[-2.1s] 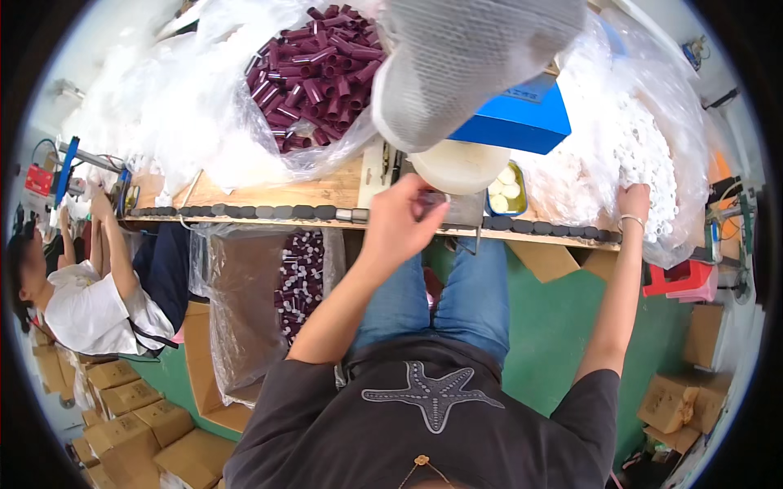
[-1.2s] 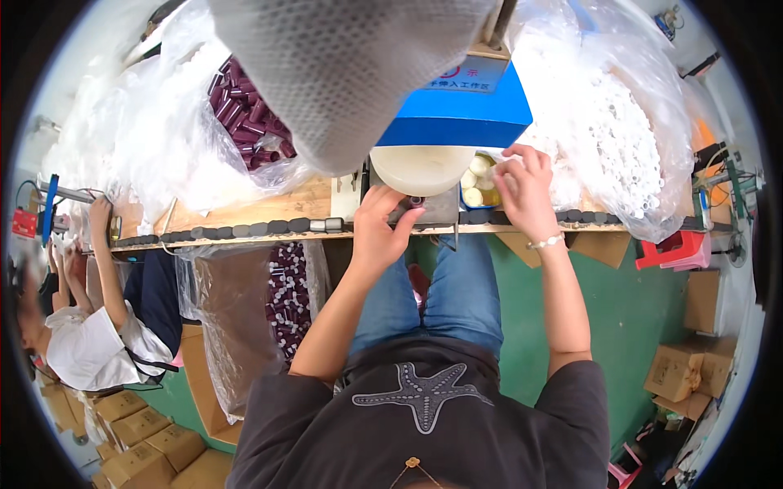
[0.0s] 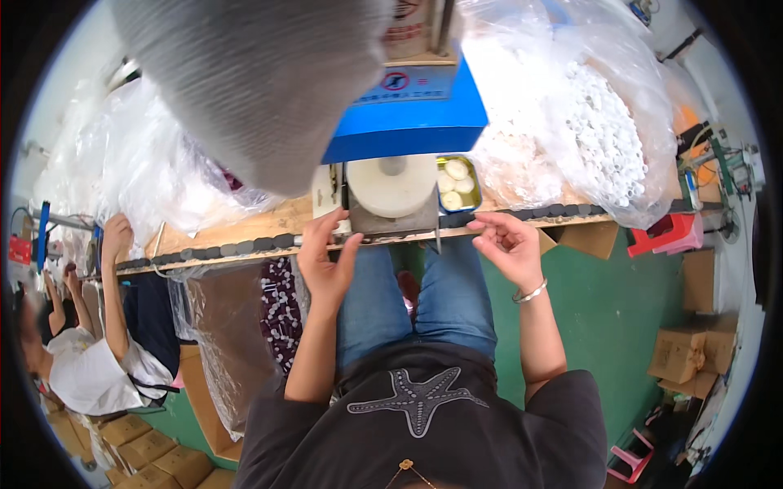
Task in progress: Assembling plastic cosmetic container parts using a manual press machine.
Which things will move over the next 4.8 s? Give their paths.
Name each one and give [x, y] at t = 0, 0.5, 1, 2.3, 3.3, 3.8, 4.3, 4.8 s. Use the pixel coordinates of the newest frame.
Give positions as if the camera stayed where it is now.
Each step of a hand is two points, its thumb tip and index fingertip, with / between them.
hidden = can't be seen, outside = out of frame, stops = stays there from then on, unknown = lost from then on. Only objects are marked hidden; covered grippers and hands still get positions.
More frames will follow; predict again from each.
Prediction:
clear plastic insert: hidden [496, 132] [452, 183] [391, 209] [395, 209] hidden hidden hidden
purple plastic tube: hidden hidden hidden [360, 207] [368, 216] [394, 207] [392, 211] [381, 212]
left hand: [360, 235]/[343, 210] [382, 210]/[373, 195] [266, 279]/[255, 275] [365, 219]/[358, 195] [378, 216]/[370, 194] [398, 216]/[398, 191] [400, 222]/[392, 201] [389, 217]/[385, 199]
right hand: [476, 242]/[477, 215] [503, 135]/[501, 131] [443, 193]/[445, 174] [390, 220]/[393, 207] [397, 220]/[403, 205] [427, 249]/[436, 200] [460, 269]/[466, 238] [596, 161]/[595, 154]

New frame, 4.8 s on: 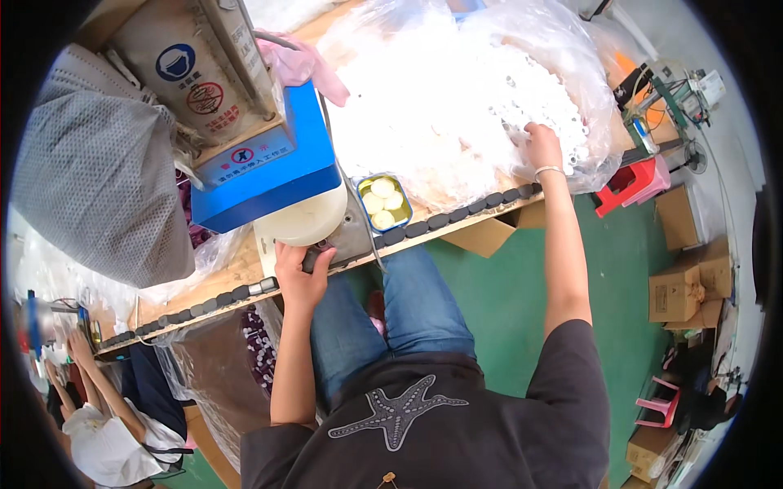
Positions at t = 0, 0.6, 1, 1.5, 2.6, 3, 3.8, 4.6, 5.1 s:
purple plastic tube: [318, 248] [319, 247] [324, 246] [325, 244] [321, 246] [330, 242] [304, 274] hidden hidden
white plastic cap: hidden [392, 207] [384, 211] [390, 200] [325, 241] [319, 248] [308, 261] hidden hidden
left hand: [328, 250]/[319, 235] [328, 250]/[320, 235] [333, 250]/[324, 238] [335, 250]/[324, 236] [333, 251]/[322, 235] [335, 261]/[304, 236] [309, 280]/[295, 265] [205, 214]/[197, 201] [280, 263]/[268, 247]
right hand: [529, 137]/[527, 130] [402, 202]/[400, 200] [393, 205]/[396, 206] [399, 205]/[396, 201] [328, 243]/[332, 235] [394, 238]/[387, 213] [436, 134]/[436, 128] [329, 248]/[338, 241] [331, 254]/[332, 239]

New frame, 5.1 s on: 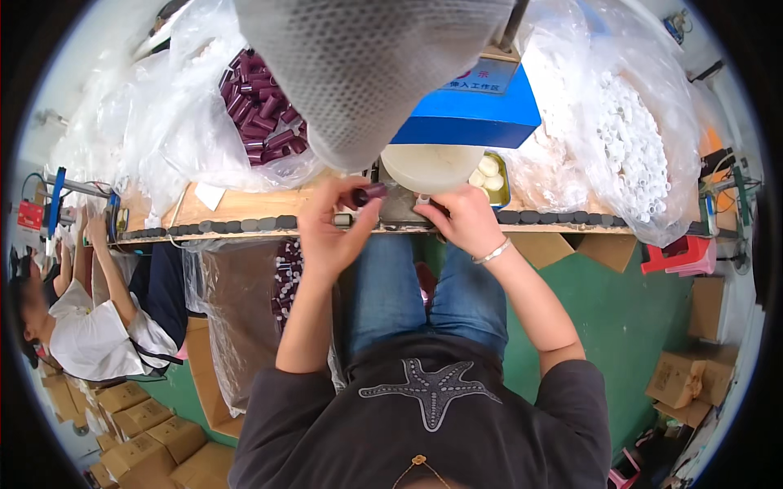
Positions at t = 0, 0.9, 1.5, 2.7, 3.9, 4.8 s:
purple plastic tube: [367, 193] [375, 188] [414, 204] [421, 201] hidden hidden
left hand: [370, 204]/[365, 183] [391, 192]/[380, 179] [427, 209]/[420, 194] [427, 210]/[423, 191] [394, 231]/[382, 211] [283, 306]/[273, 302]
right hand: [420, 213]/[427, 198] [545, 193]/[546, 180] [631, 187]/[629, 177] [458, 194]/[461, 167] [501, 246]/[504, 224] [479, 188]/[480, 174]

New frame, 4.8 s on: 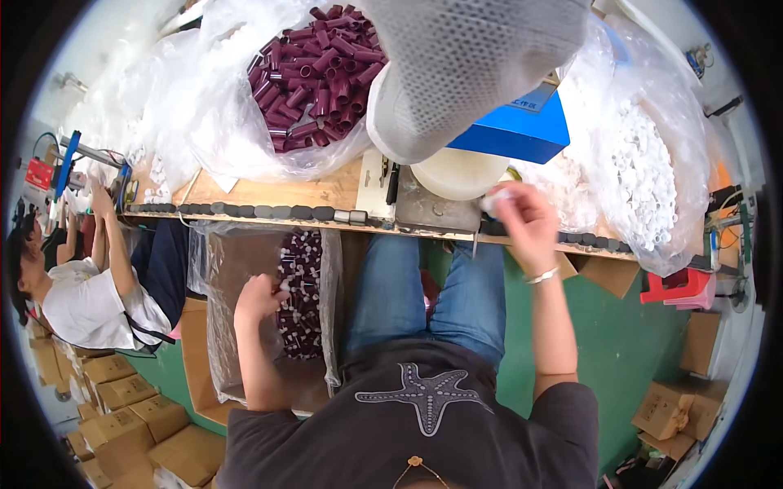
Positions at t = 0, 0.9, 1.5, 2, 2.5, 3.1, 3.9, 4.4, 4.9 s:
clear plastic insert: [495, 202] [445, 208] [445, 208] hidden hidden hidden hidden hidden hidden
purple plastic tube: hidden hidden [401, 200] [439, 205] [443, 205] [397, 221] [344, 241] hidden hidden
white plastic cap: hidden hidden hidden [506, 193] [477, 199] [417, 213] [354, 230] hidden hidden
left hand: [288, 294]/[278, 289] [315, 130]/[311, 121] [407, 214]/[399, 185] [441, 216]/[445, 193] [449, 212]/[443, 195] [434, 226]/[423, 195] [355, 249]/[344, 237] [308, 141]/[308, 128] [321, 155]/[315, 136]
right hand: [498, 199]/[500, 186] [629, 195]/[631, 192] [645, 187]/[651, 182] [512, 199]/[512, 191] [486, 196]/[485, 183] [517, 212]/[526, 191] [548, 149]/[560, 152] [467, 199]/[468, 191] [445, 211]/[455, 211]

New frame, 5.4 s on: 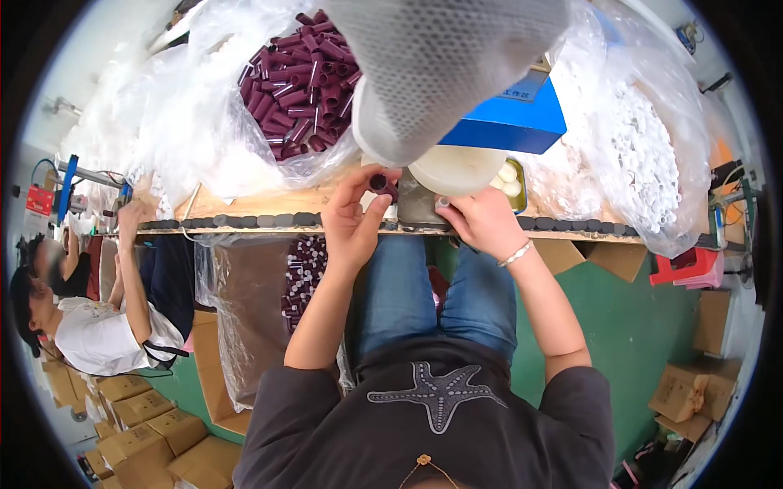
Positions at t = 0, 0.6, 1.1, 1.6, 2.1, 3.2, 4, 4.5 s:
purple plastic tube: [382, 186] [445, 202] [430, 204] [425, 206] [429, 204] [433, 205] [408, 214] [391, 220]
white plastic cap: hidden hidden hidden hidden [588, 163] hidden hidden [401, 208]
left hand: [387, 193]/[379, 166] [442, 213]/[445, 187] [435, 212]/[437, 200] [424, 210]/[433, 193] [432, 215]/[433, 203] [440, 215]/[442, 190] [428, 224]/[417, 196] [398, 235]/[391, 214]
right hand: [442, 210]/[451, 205] [496, 235]/[498, 224] [541, 245]/[544, 236] [632, 185]/[637, 186] [593, 174]/[598, 165] [446, 202]/[452, 192] [564, 204]/[566, 193] [561, 155]/[562, 162]

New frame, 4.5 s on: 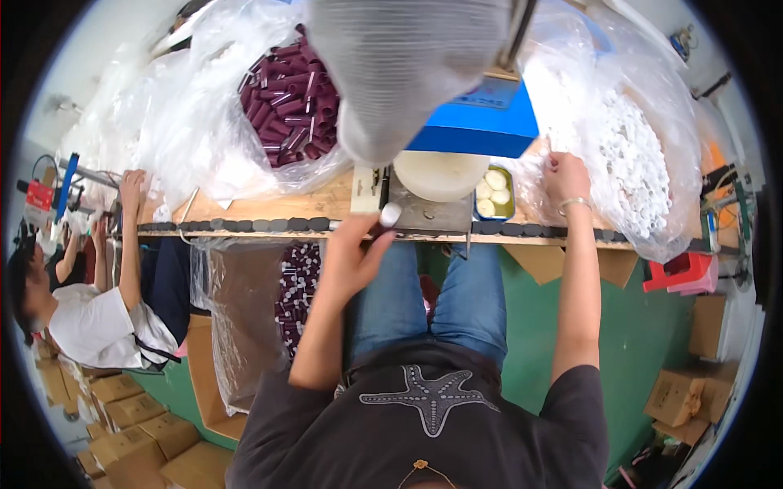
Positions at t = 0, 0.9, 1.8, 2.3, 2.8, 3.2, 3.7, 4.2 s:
purple plastic tube: hidden [308, 147] [414, 212] [429, 211] [431, 209] [430, 208] [423, 211] hidden
white plastic cap: hidden hidden hidden hidden [493, 192] [462, 200] hidden hidden
left hand: [387, 240]/[380, 220] [311, 157]/[306, 137] [431, 215]/[420, 195] [428, 217]/[429, 202] [431, 218]/[433, 198] [431, 216]/[432, 197] [429, 219]/[431, 195] [397, 239]/[393, 213]
right hand: [550, 163]/[551, 170] [433, 217]/[434, 206] [623, 210]/[626, 205] [621, 191]/[624, 188] [504, 200]/[500, 188] [465, 199]/[468, 176] [431, 215]/[440, 200] [492, 258]/[497, 233]

